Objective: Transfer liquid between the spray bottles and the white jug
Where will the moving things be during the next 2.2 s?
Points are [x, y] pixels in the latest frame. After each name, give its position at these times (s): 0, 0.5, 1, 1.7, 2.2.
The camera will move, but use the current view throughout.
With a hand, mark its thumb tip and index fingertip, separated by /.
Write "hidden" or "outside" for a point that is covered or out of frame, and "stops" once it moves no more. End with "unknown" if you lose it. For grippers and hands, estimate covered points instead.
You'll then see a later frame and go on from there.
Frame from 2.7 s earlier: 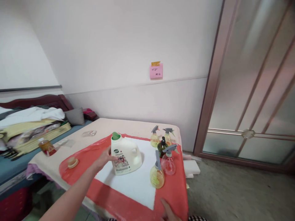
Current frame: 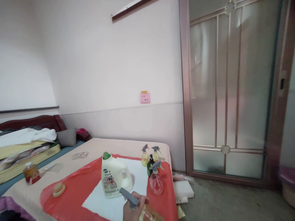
yellow spray bottle: [150, 214] [148, 204] [132, 175] [116, 147] [108, 142]
gray spray head with tube: [130, 197] [102, 185] [80, 175] stops

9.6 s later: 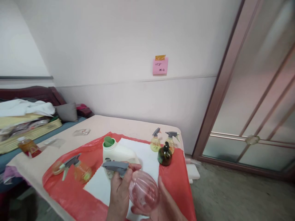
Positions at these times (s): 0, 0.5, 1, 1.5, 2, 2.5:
pink spray bottle: [143, 192] [141, 190] [134, 161] [128, 140] [115, 132] [102, 128]
gray spray head with tube: [117, 167] [110, 167] [54, 181] [61, 176] stops
left hand: [130, 167]/[132, 168] [123, 164]/[127, 166] [65, 169]/[77, 166] [72, 163]/[81, 165] stops
right hand: [158, 178]/[137, 184] [154, 187]/[140, 180] unknown

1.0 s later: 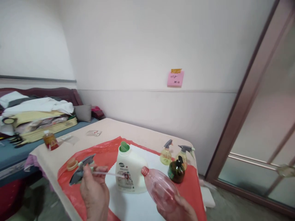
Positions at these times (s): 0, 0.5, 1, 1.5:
pink spray bottle: [149, 171] [144, 148] [133, 137] [123, 133]
gray spray head with tube: [78, 176] [83, 172] stops
left hand: [88, 166]/[96, 165] [93, 162]/[99, 164] stops

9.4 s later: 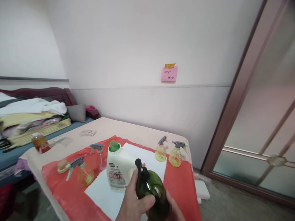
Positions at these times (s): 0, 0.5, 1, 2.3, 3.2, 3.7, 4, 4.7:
dark green bottle: [153, 195] [143, 192] [142, 200] [137, 199] [148, 168] [127, 143] [120, 137] [111, 133]
black pump head with tube: [141, 168] [114, 172] [118, 174] [114, 172] [93, 175] [91, 174] stops
left hand: [151, 193]/[146, 169] [129, 170]/[133, 171] [132, 175]/[133, 176] [127, 171]/[128, 173] [92, 164]/[98, 167] [93, 164]/[97, 167] [92, 163]/[97, 166] [89, 164]/[96, 167]
right hand: [164, 188]/[148, 186] [153, 206]/[153, 181] unknown

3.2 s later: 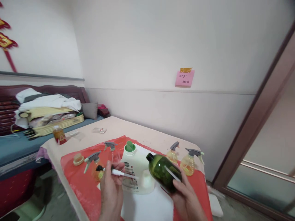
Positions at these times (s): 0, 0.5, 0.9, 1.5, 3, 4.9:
dark green bottle: [165, 172] [144, 144] [137, 138] [129, 133] [165, 190] [158, 196]
black pump head with tube: [111, 171] [109, 170] [109, 169] [107, 170] [133, 169] [137, 173]
left hand: [110, 161]/[115, 165] [111, 161]/[114, 164] [110, 159]/[114, 163] [108, 160]/[113, 164] [134, 166]/[137, 166] [145, 177]/[145, 171]
right hand: [174, 177]/[174, 163] [148, 144]/[150, 133] [138, 137]/[141, 124] [127, 133]/[125, 120] [180, 194]/[169, 179] unknown

